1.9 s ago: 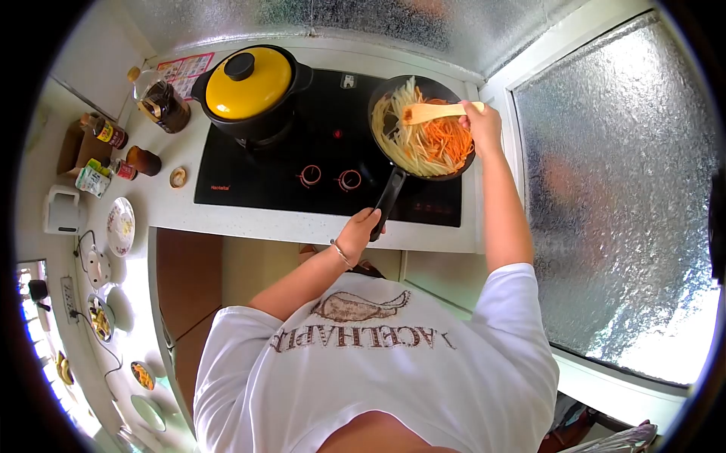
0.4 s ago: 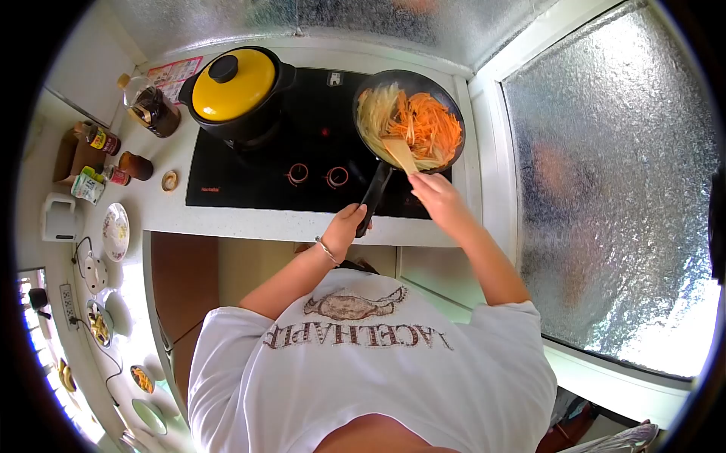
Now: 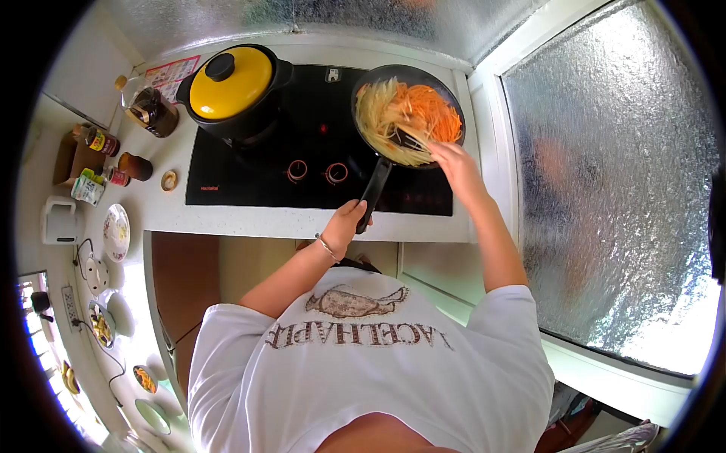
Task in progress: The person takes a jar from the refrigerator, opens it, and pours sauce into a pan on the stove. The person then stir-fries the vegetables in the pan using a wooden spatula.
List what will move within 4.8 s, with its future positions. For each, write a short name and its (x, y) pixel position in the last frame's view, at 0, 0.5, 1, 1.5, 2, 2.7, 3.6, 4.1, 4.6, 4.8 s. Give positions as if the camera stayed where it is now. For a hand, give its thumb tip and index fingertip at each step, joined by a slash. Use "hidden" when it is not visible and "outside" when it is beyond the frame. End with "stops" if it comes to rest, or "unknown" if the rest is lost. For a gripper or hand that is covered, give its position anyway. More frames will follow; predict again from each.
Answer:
wooden spatula: (421, 138) (436, 139) (455, 115) (467, 128) (463, 134) (464, 136) (444, 126) (447, 111) (433, 143) (441, 120)
right hand: (439, 162)/(435, 148) (451, 155)/(450, 144) (469, 126)/(468, 119) (486, 126)/(482, 124) (489, 117)/(482, 119) (497, 119)/(491, 122) (454, 120)/(450, 119) (462, 105)/(458, 105) (448, 148)/(444, 140) (456, 130)/(455, 123)

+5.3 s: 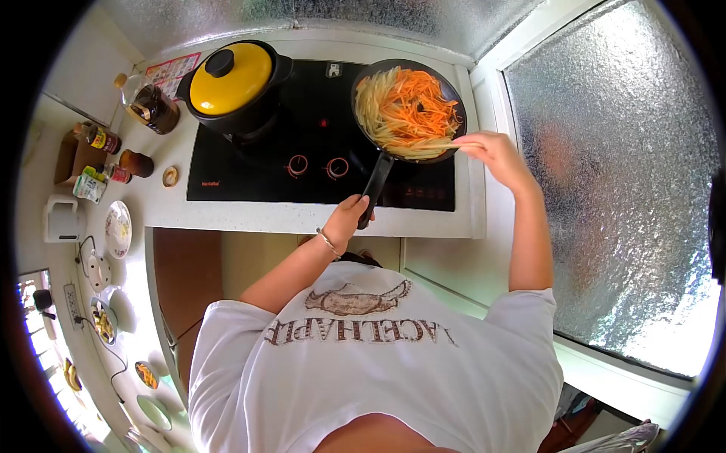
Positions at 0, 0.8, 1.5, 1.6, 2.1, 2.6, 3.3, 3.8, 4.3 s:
wooden spatula: (440, 146) (431, 130) (428, 131) (439, 125) (446, 145) (433, 123) (405, 97) (418, 96) (446, 89)
right hand: (463, 147)/(458, 140) (456, 139)/(451, 130) (452, 138)/(448, 130) (462, 132)/(457, 125) (467, 135)/(458, 131) (451, 123)/(443, 119) (430, 90)/(427, 92) (445, 88)/(438, 95) (470, 85)/(466, 86)

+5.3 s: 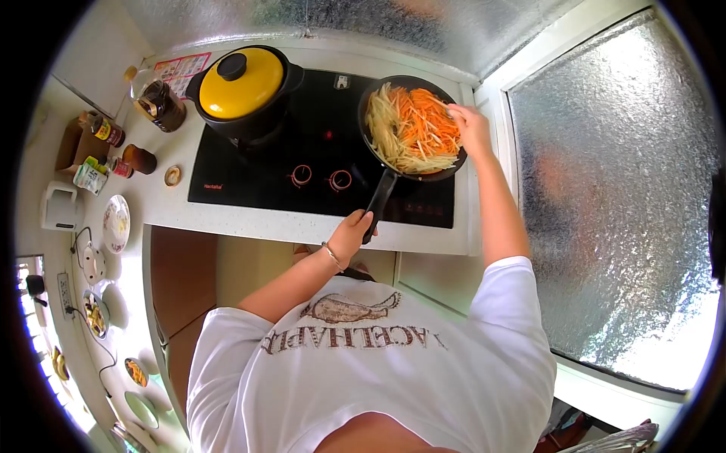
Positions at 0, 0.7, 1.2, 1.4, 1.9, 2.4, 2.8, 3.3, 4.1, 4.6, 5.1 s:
wooden spatula: (444, 108) (427, 120) (448, 128) (437, 123) (433, 120) (402, 133) (411, 116) (413, 136) (437, 108) (410, 147) (414, 131)
right hand: (452, 113)/(452, 106) (442, 130)/(441, 122) (460, 142)/(457, 133) (450, 140)/(448, 131) (444, 134)/(442, 125) (425, 156)/(418, 145) (430, 142)/(426, 131) (434, 148)/(431, 138) (447, 120)/(445, 114) (432, 151)/(428, 145) (433, 140)/(431, 132)

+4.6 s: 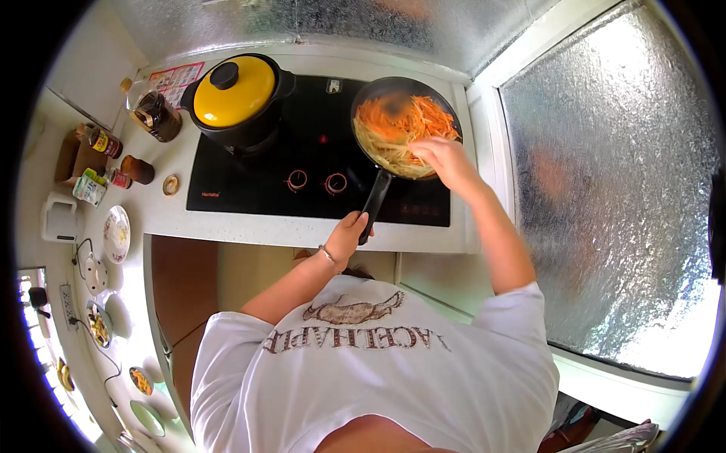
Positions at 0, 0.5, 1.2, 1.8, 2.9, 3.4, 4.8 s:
wooden spatula: (402, 147) (405, 131) (392, 117) (465, 124) (463, 155) (434, 160) (393, 124)
right hand: (423, 150)/(419, 144) (424, 139)/(422, 131) (405, 133)/(403, 124) (479, 124)/(476, 122) (494, 137)/(487, 140) (459, 152)/(453, 148) (412, 117)/(410, 116)

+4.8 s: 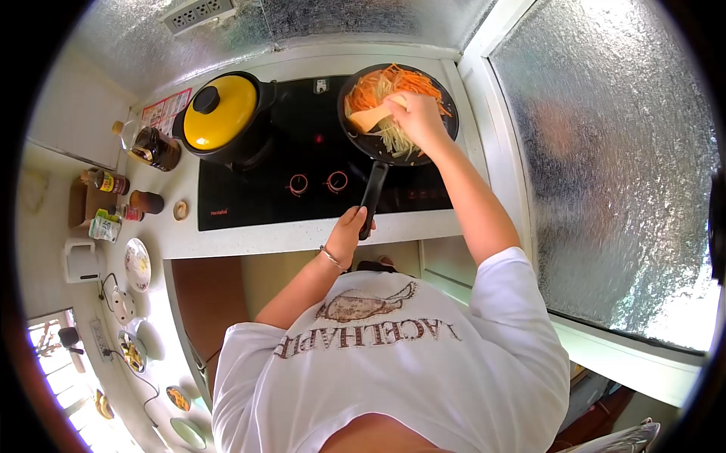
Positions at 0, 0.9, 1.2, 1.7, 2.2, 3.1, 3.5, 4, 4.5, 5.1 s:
wooden spatula: (375, 114) (414, 99) (396, 95) (422, 103) (407, 129) (425, 105) (433, 76) (405, 107) (384, 93) (415, 93)
right hand: (392, 104)/(392, 102) (433, 81)/(432, 85) (408, 98)/(407, 93) (436, 111)/(434, 103) (432, 134)/(428, 127) (440, 105)/(439, 101) (445, 70)/(445, 68) (416, 103)/(414, 100) (410, 79)/(409, 82) (442, 80)/(439, 85)

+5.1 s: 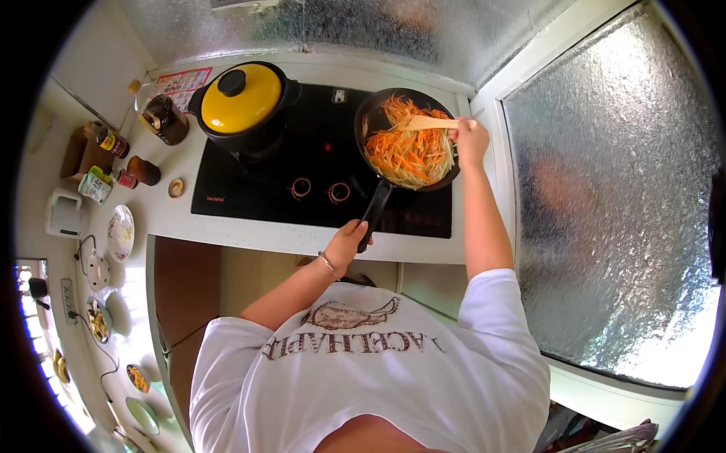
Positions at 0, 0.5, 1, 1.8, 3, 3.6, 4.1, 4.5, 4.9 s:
wooden spatula: (432, 122) (411, 136) (459, 129) (454, 136) (441, 137) (445, 130) (433, 117) (442, 123) (444, 144)
right hand: (460, 116)/(455, 120) (423, 143)/(421, 136) (477, 128)/(473, 124) (481, 125)/(476, 128) (470, 132)/(465, 134) (458, 135)/(456, 131) (445, 129)/(444, 122) (458, 137)/(456, 131) (468, 152)/(463, 146)

